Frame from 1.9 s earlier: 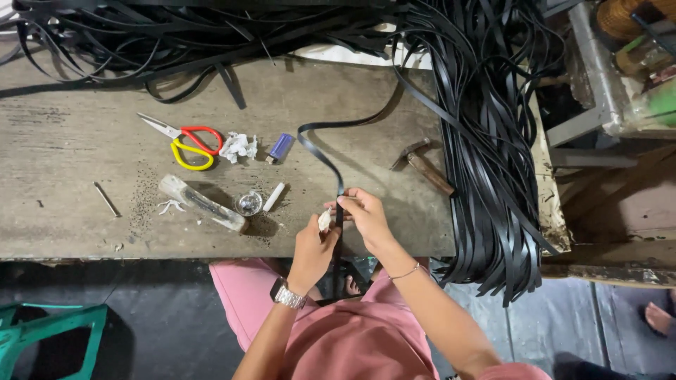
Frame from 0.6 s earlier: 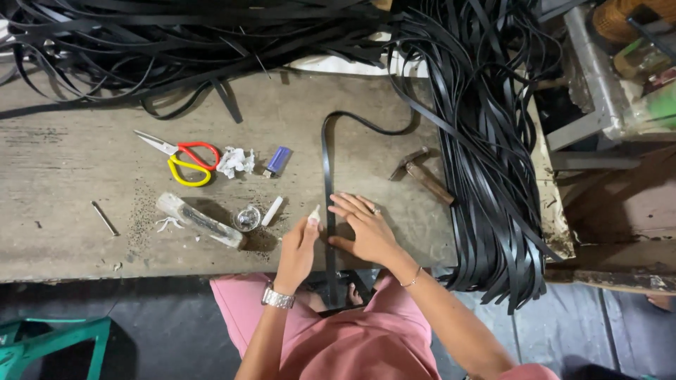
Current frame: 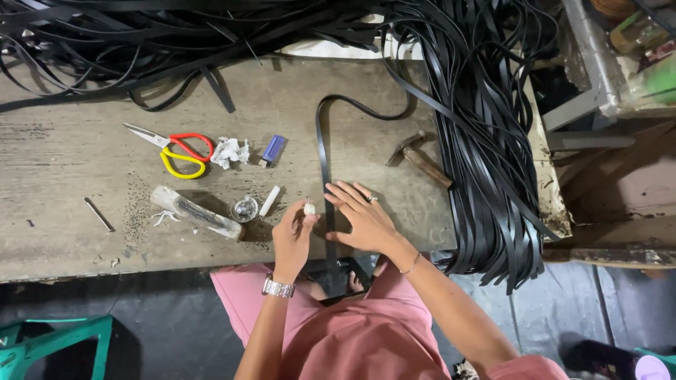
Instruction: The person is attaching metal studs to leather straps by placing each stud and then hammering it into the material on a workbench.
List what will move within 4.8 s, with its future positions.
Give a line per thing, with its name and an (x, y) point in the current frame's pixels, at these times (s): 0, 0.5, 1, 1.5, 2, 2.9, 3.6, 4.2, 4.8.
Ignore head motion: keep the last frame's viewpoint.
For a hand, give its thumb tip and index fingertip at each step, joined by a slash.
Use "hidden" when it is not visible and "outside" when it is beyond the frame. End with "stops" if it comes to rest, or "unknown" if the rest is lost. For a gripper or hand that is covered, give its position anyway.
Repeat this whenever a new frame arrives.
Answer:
left hand: (312, 212)/(308, 202) (310, 201)/(308, 192) (310, 202)/(310, 194) (312, 204)/(312, 195) (315, 205)/(315, 195) (313, 207)/(314, 197) (313, 208)/(315, 198) (316, 207)/(317, 197) (317, 210)/(322, 198)

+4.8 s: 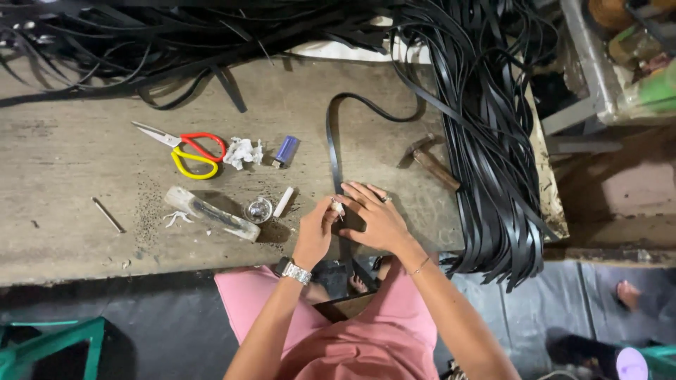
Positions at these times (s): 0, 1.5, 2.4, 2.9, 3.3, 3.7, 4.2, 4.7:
wooden-handled hammer: (429, 163) (429, 163) (429, 163) (429, 163) (429, 163) (429, 163) (428, 162) (394, 202)
left hand: (333, 211)/(339, 200) (334, 207)/(331, 198) (339, 212)/(338, 204) (341, 211)/(339, 203) (341, 211)/(341, 204) (341, 213)/(340, 204) (352, 218)/(347, 212) (350, 219)/(351, 206)
right hand: (337, 234)/(339, 197) (340, 240)/(341, 201) (341, 235)/(341, 198) (340, 236)/(341, 199) (339, 237)/(341, 199) (340, 237)/(342, 198) (427, 175)/(443, 160) (390, 221)/(404, 225)

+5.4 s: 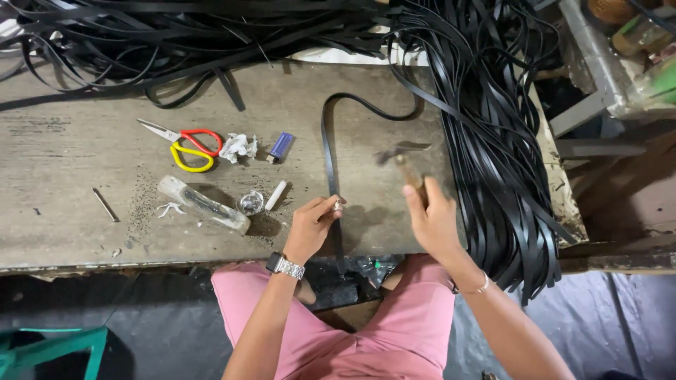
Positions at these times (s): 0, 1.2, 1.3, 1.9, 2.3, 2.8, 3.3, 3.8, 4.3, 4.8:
wooden-handled hammer: (412, 176) (422, 172) (422, 172) (422, 172) (422, 172) (390, 187) (363, 198) (408, 168) stops
metal punch with white wrapping: (338, 206) (319, 196) (321, 196) (323, 197) (334, 200) (335, 203) (334, 205) (333, 202) (308, 192) (322, 197)
left hand: (339, 211)/(339, 196) (321, 200)/(311, 186) (322, 200)/(312, 185) (325, 202)/(318, 186) (331, 206)/(329, 188) (333, 210)/(334, 193) (335, 209)/(333, 193) (333, 208)/(330, 187) (306, 195)/(300, 183) (325, 200)/(316, 186)
right hand: (408, 189)/(419, 197) (330, 240)/(333, 199) (330, 240)/(333, 198) (330, 240)/(333, 198) (424, 183)/(441, 166) (392, 208)/(404, 199) (362, 216)/(379, 213) (385, 192)/(392, 177) (332, 236)/(330, 200) (331, 239)/(331, 200)

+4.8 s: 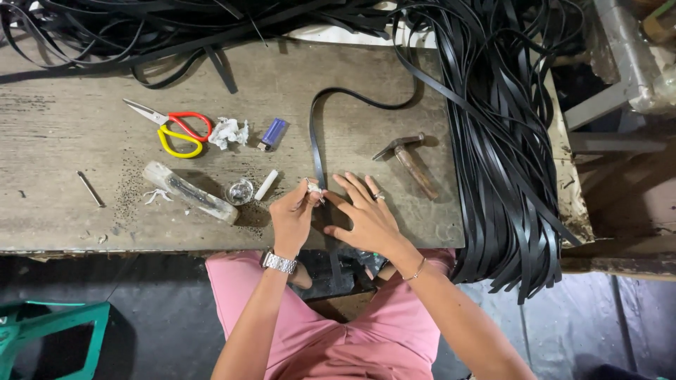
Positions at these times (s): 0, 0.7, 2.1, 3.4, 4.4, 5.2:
wooden-handled hammer: (409, 164) (407, 162) (415, 171) (415, 171) (406, 172) (355, 207)
metal punch with white wrapping: (314, 189) (325, 197) (323, 196) (315, 191) (324, 199) (327, 199)
left hand: (317, 193)/(307, 177) (324, 202)/(324, 185) (327, 200)/(324, 184) (320, 195)/(315, 182) (325, 202)/(321, 185) (327, 207)/(325, 190)
right hand: (322, 234)/(323, 193) (406, 171)/(418, 165) (370, 181)/(374, 164) (322, 227)/(323, 193) (396, 187)/(417, 185) (352, 230)/(364, 220)

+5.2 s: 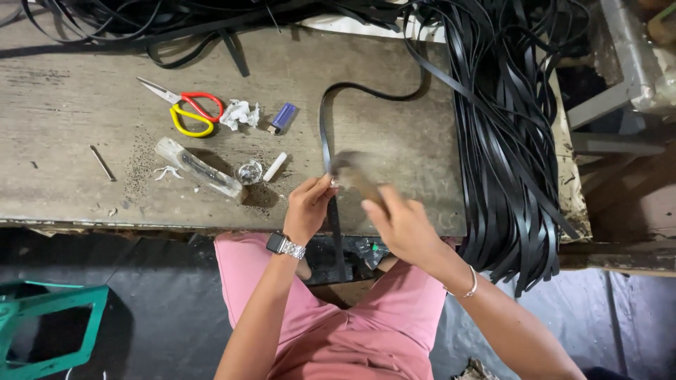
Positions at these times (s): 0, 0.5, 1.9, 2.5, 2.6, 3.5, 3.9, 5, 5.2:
wooden-handled hammer: (364, 186) (420, 156) (422, 157) (422, 157) (424, 157) (361, 178) (407, 149) stops
metal punch with white wrapping: (334, 183) (332, 182) (320, 175) (327, 179) (329, 180) (332, 182) (332, 182) (317, 174) (319, 174)
left hand: (333, 190)/(333, 173) (332, 187)/(332, 171) (319, 181)/(313, 165) (331, 185)/(325, 166) (329, 186)/(328, 168) (326, 190)/(326, 171) (328, 188)/(327, 168) (319, 179)/(310, 162) (321, 178)/(313, 163)
right hand: (360, 208)/(372, 201) (417, 173)/(430, 157) (324, 218)/(328, 180) (406, 174)/(432, 155) (423, 173)/(440, 170) (365, 198)/(376, 199) (406, 166)/(418, 153) (323, 215)/(327, 177) (323, 214)/(328, 178)

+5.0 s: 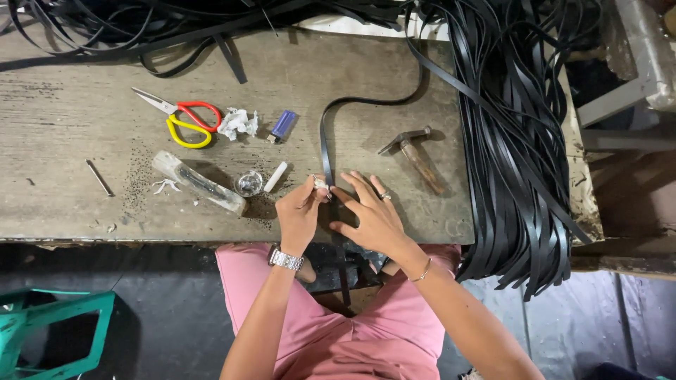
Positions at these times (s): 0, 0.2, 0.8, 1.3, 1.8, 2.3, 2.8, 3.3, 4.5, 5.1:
wooden-handled hammer: (415, 157) (415, 157) (415, 155) (366, 191) (390, 178) (412, 165) (412, 165) (412, 165) (413, 161) (369, 188)
metal punch with white wrapping: (320, 185) (322, 185) (332, 192) (333, 193) (333, 193) (332, 192) (302, 182) (317, 186) (331, 194) (332, 192)
left hand: (323, 190)/(313, 173) (324, 189)/(316, 175) (332, 197)/(328, 179) (334, 198)/(333, 182) (331, 199)/(331, 182) (334, 199)/(332, 182) (301, 186)/(289, 173) (321, 191)/(313, 176) (329, 196)/(330, 180) (332, 200)/(331, 184)
right hand: (327, 227)/(331, 188) (327, 226)/(331, 188) (414, 172)/(432, 163) (368, 211)/(386, 208) (389, 199)/(404, 205) (343, 210)/(340, 184) (326, 225)/(329, 189) (325, 229)/(329, 190) (414, 185)/(430, 172) (372, 209)/(387, 212)

